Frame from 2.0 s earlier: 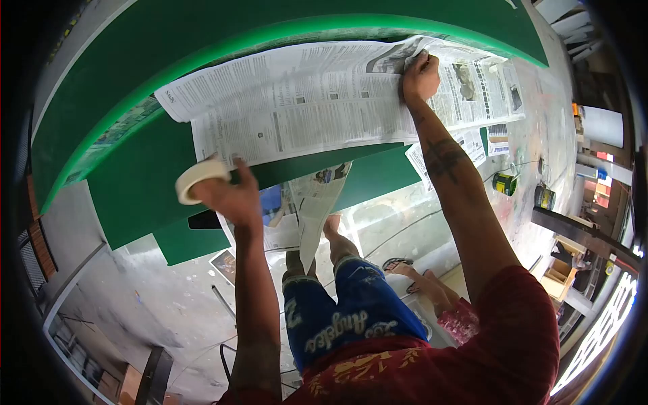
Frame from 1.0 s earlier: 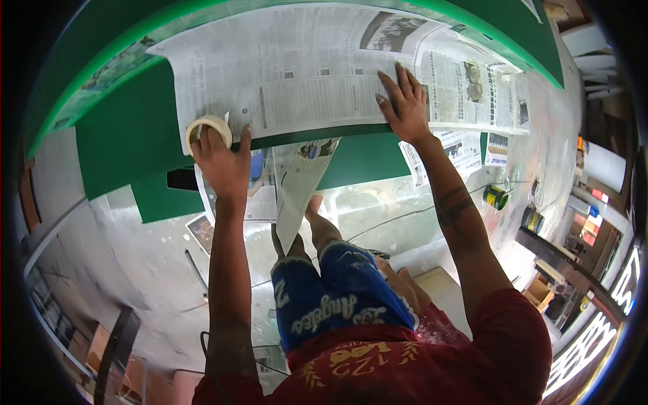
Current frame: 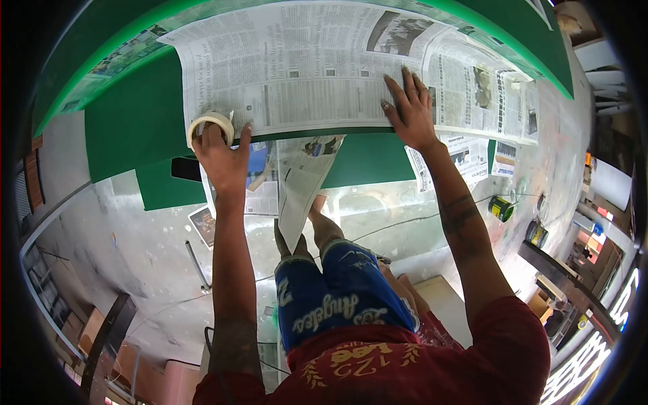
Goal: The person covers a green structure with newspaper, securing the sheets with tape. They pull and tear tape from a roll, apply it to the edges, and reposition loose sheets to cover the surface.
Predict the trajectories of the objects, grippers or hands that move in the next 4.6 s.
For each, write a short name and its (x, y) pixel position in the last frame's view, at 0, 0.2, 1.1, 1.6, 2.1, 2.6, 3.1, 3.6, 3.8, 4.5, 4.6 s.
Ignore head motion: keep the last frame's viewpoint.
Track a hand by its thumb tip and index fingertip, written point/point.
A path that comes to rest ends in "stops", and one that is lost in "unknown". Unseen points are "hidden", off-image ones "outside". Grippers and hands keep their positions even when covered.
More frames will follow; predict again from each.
roll of cream masking tape: (211, 131) (209, 130) (208, 131) (194, 146) (248, 157) (251, 155) (211, 173) (191, 184) (195, 182) (204, 186) (201, 188)
left hand: (247, 128)/(224, 130) (247, 128)/(224, 128) (243, 131)/(222, 127) (218, 136)/(206, 137) (247, 171)/(254, 152) (222, 174)/(209, 158) (194, 184)/(193, 181) (185, 196)/(179, 193) (186, 204)/(180, 193) (193, 205)/(192, 201) (187, 202)/(186, 199)
right hand: (387, 106)/(388, 79) (387, 106)/(388, 79) (386, 105)/(388, 79) (389, 106)/(389, 80) (290, 173)/(280, 146) (269, 188)/(261, 167) (228, 202)/(215, 186) (189, 211)/(190, 193) (194, 211)/(196, 195) (198, 210)/(200, 198) (195, 205)/(198, 196)

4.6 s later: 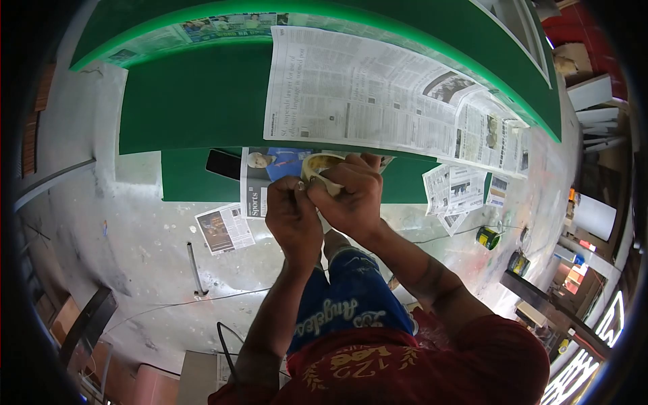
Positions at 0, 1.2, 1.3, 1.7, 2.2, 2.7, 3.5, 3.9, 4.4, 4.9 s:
roll of cream masking tape: (325, 174) (270, 169) (273, 170) (282, 174) (337, 157) (380, 146) (404, 138) (407, 136) (404, 134) (415, 138)
left hand: (300, 185)/(299, 182) (265, 193)/(256, 179) (265, 193)/(259, 184) (264, 192)/(263, 190) (223, 159)/(224, 155) (245, 137)/(243, 136) (263, 138)/(266, 128) (261, 134)/(263, 125) (259, 135)/(260, 128) (258, 132)/(256, 126)
right hand: (316, 188)/(321, 180) (282, 190)/(272, 176) (282, 192)/(272, 178) (287, 202)/(279, 187) (329, 174)/(338, 163) (366, 146)/(383, 151) (393, 138)/(412, 147) (396, 135)/(414, 145) (393, 134)/(409, 142) (419, 135)/(423, 129)

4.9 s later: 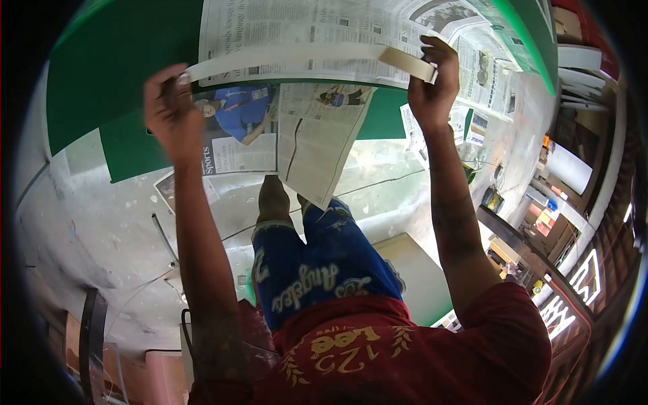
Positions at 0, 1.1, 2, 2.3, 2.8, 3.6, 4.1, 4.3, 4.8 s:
roll of cream masking tape: (408, 65) (402, 39) (380, 87) (367, 91) (360, 89) stops
left hand: (186, 74)/(183, 67) (230, 43)/(229, 34) (186, 85)/(180, 78) (185, 86)/(178, 81) (186, 90)/(180, 85) (186, 87)/(180, 84) (186, 88)/(181, 84) (187, 88)/(182, 84) (191, 91)/(168, 91)
right hand: (413, 62)/(421, 55) (417, 34)/(407, 31) (378, 97)/(382, 92) (365, 100)/(370, 94) (359, 99)/(361, 91) stops

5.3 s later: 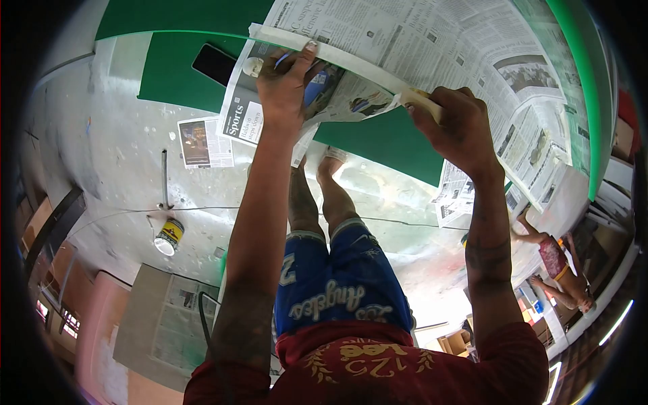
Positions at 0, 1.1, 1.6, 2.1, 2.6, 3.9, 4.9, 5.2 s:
roll of cream masking tape: (422, 105) (436, 109) (433, 108) (430, 107) (425, 102) (443, 110) (439, 108) (431, 107)
sports newspaper with blue-shirt photo: (322, 99) (322, 99) (322, 99) (322, 99) (322, 99) (326, 120) (410, 162) (410, 162)
left hand: (312, 48)/(294, 44) (315, 46)/(302, 44) (315, 46)/(301, 45) (316, 47)/(301, 44) (262, 27)/(268, 31) (388, 160)/(377, 137) (378, 73)/(360, 72) (382, 76)/(357, 73)
right hand: (417, 113)/(424, 111) (431, 114)/(438, 113) (428, 114)/(436, 115) (426, 114)/(435, 115) (420, 109)/(428, 108) (430, 115)/(438, 110) (426, 114)/(444, 118) (421, 113)/(439, 117)

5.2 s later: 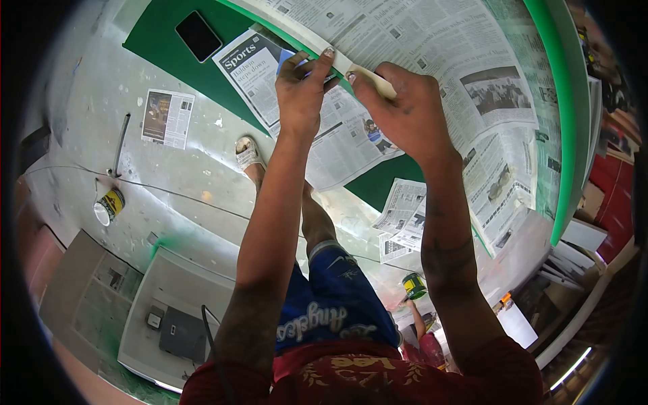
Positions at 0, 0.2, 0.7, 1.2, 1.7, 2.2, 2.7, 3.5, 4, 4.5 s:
roll of cream masking tape: (372, 81) (372, 80) (373, 84) (378, 86) (376, 86) (377, 88) (379, 90) (379, 83) (385, 83) (387, 99)
left hand: (330, 52)/(312, 55) (332, 53)/(311, 55) (330, 54)/(312, 56) (330, 54)/(313, 56) (332, 55)/(313, 55) (333, 56)/(314, 56) (298, 32)/(289, 33) outside/(239, 3) (325, 48)/(326, 54) (345, 61)/(346, 68)
right hand: (358, 83)/(381, 96) (358, 82)/(380, 95) (359, 85)/(379, 101) (363, 88)/(382, 99) (362, 86)/(383, 99) (364, 88)/(382, 101) (365, 88)/(382, 102) (364, 84)/(374, 93) (371, 86)/(381, 91) (404, 112)/(401, 112)

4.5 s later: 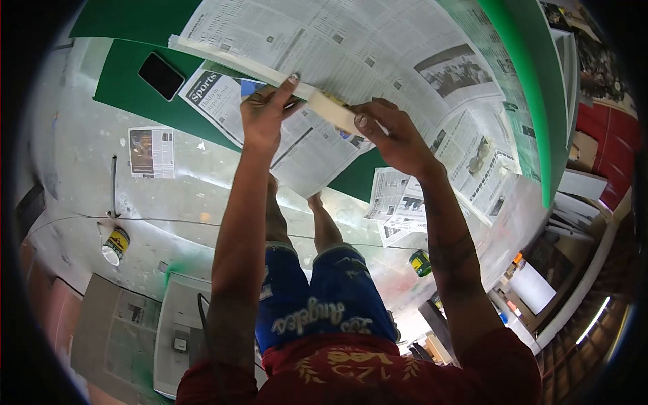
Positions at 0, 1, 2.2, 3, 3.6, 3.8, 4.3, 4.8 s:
roll of cream masking tape: (335, 111) (466, 190) (442, 180) (437, 173) (432, 170) stops
left hand: (293, 80)/(296, 85) (402, 150)/(380, 133) (387, 146)/(383, 138) (391, 114)/(396, 98) (398, 132)/(400, 99) (394, 134)/(399, 98) (393, 137)/(400, 99) (401, 131)/(399, 100)
right hand: (352, 122)/(352, 120) (467, 186)/(466, 191) (434, 179)/(442, 183) (431, 172)/(442, 175) (426, 170)/(440, 171) stops

